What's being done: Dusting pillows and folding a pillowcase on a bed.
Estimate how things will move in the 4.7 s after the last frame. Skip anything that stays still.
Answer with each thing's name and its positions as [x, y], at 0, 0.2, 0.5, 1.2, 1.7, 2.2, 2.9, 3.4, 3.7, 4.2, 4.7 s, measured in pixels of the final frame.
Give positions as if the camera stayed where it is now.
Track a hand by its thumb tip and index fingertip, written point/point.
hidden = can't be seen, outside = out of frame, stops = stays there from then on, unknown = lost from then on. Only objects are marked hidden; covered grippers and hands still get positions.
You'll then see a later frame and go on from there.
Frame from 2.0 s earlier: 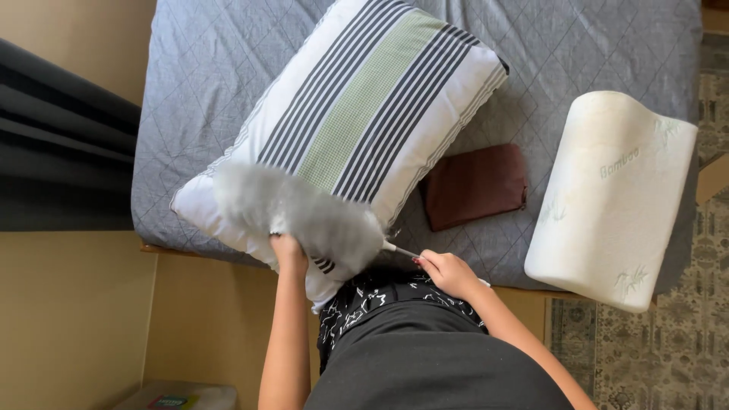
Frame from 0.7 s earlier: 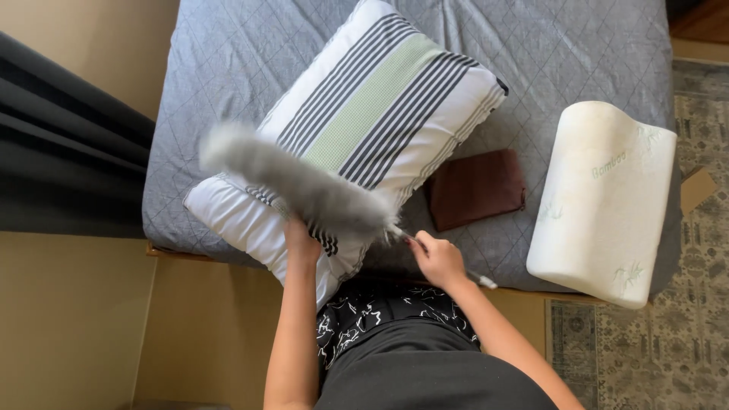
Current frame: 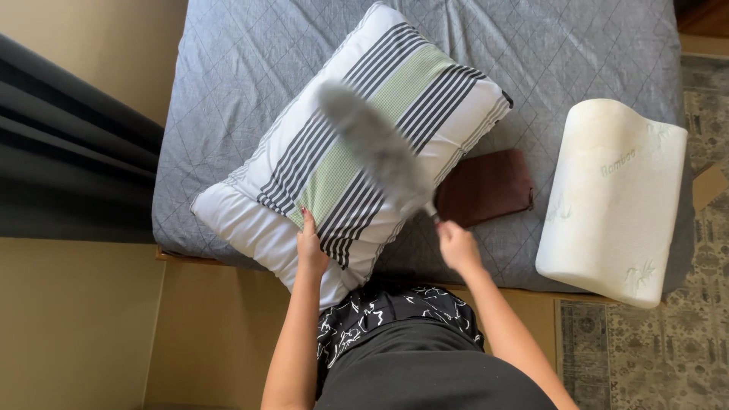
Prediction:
patterned pillow: [351, 148] [346, 150] [355, 149] [349, 151] [356, 145] [352, 153] [349, 164] [352, 156] [346, 158] [339, 154] [344, 158]
fluffy grey duster: [393, 165] [507, 148] [459, 133] [349, 198] [408, 122] [529, 135] [388, 189] [309, 230] [417, 111] [347, 148] [302, 261]
left hand: [306, 211]/[318, 207] [305, 213]/[322, 210] [310, 210]/[324, 211] [306, 217]/[320, 212] [321, 222]/[337, 216] [318, 215]/[336, 216] [268, 256]/[276, 248] [261, 263]/[272, 260] [257, 261]/[265, 253] [222, 228]/[234, 212] [250, 238]/[258, 226]
right hand: [444, 222]/[445, 227] [491, 199]/[484, 213] [462, 210]/[468, 193] [431, 244]/[421, 221] [434, 218]/[432, 200] [506, 175]/[504, 163] [456, 240]/[447, 225] [397, 264]/[384, 249] [453, 185]/[450, 170] [423, 177]/[417, 169] [385, 257]/[372, 244]

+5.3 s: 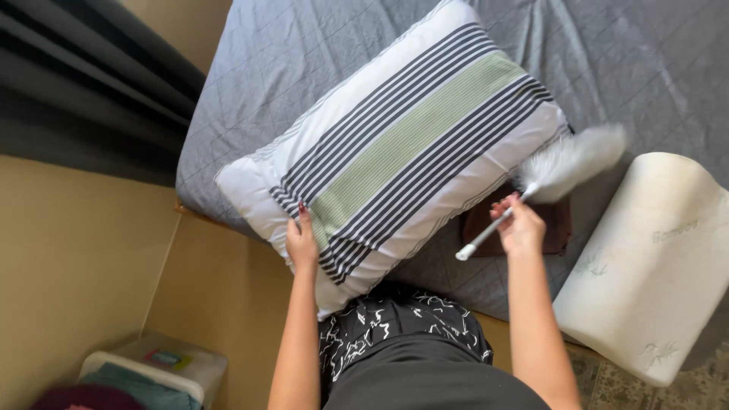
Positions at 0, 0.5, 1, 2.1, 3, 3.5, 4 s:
patterned pillow: [396, 154] [391, 153] [405, 163] [398, 174] [385, 173] [392, 173] [392, 171]
fluffy grey duster: [555, 171] [539, 199] [368, 215] [479, 112] [494, 181] [424, 182] [391, 212]
left hand: [301, 211]/[303, 217] [330, 191]/[324, 191] [344, 224]/[348, 215] [343, 216]/[341, 209] [334, 219]/[330, 210] stops
right hand: [513, 195]/[508, 196] [511, 222]/[507, 230] [439, 247]/[437, 241] [489, 187]/[486, 191] [501, 237]/[497, 250] [473, 233]/[475, 235] [451, 260]/[454, 267]

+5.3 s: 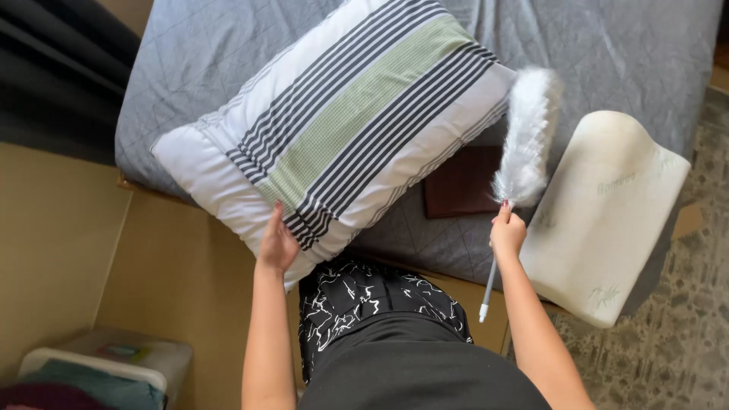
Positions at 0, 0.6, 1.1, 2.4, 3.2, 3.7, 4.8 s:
patterned pillow: [339, 128] [341, 122] [348, 125] [368, 109] [362, 110] [367, 104] [367, 94]
fluffy grey duster: [524, 159] [421, 134] [303, 250] [335, 114] [538, 61] outside outside
left hand: [280, 208]/[295, 195] [272, 263]/[286, 264] [266, 269]/[277, 263] [227, 194]/[235, 190] [223, 194]/[235, 187] [217, 130]/[230, 145] [168, 85]/[188, 94]
right hand: [499, 203]/[488, 225] [454, 186]/[454, 189] [369, 257]/[379, 264] [399, 157]/[394, 141] [515, 118]/[514, 117] [492, 37]/[492, 43] outside

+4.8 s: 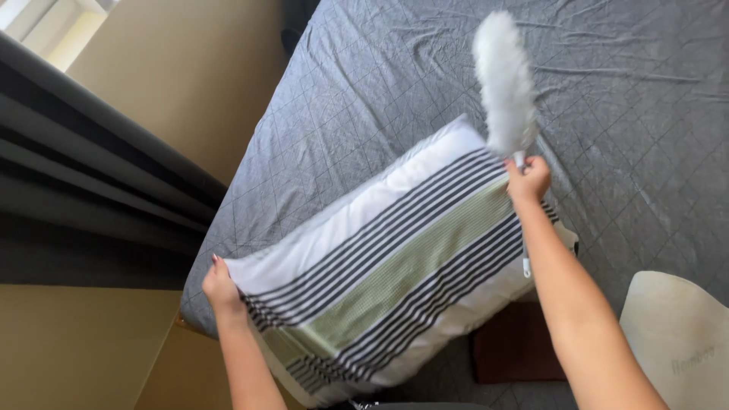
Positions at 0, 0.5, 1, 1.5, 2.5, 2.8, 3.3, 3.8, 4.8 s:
patterned pillow: [399, 268] [376, 209] [356, 243] [356, 235] [352, 241] [349, 250] [351, 260] [365, 251] [358, 241]
fluffy grey duster: [509, 108] [640, 140] [496, 265] [323, 371] [359, 342] [419, 290] [418, 297] [367, 331] [550, 277]
left hand: [216, 258]/[233, 264] [261, 317]/[270, 299] [332, 366]/[328, 350] [292, 370]/[292, 350] [267, 341]/[257, 340] [290, 301]/[273, 301] [280, 326]/[284, 316] [281, 334]/[298, 321] [296, 327]/[297, 339]
right hand: [507, 162]/[519, 162] [559, 201]/[572, 204] [487, 316]/[487, 318] [408, 395]/[406, 386] [423, 392]/[424, 381] [459, 358]/[446, 368] [443, 393]/[441, 381] [434, 364]/[434, 362] [521, 303]/[506, 313]

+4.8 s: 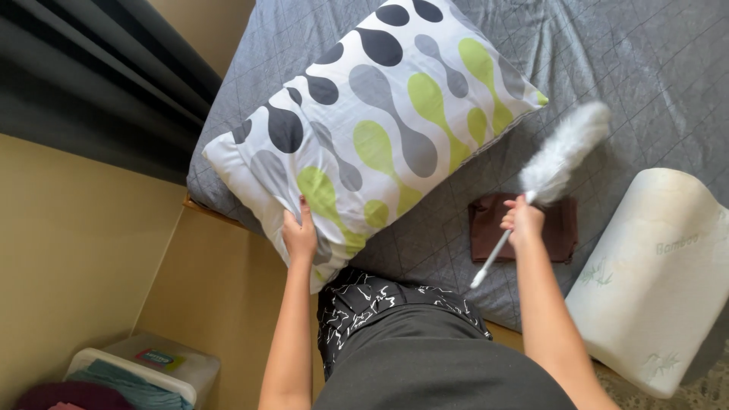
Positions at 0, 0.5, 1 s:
fluffy grey duster: [552, 169] [521, 164] [319, 227]
left hand: [303, 201]/[303, 219] [305, 185]/[311, 193] [317, 218]/[324, 219]
right hand: [520, 196]/[505, 207] [496, 227]/[484, 232] [441, 248]/[439, 254]

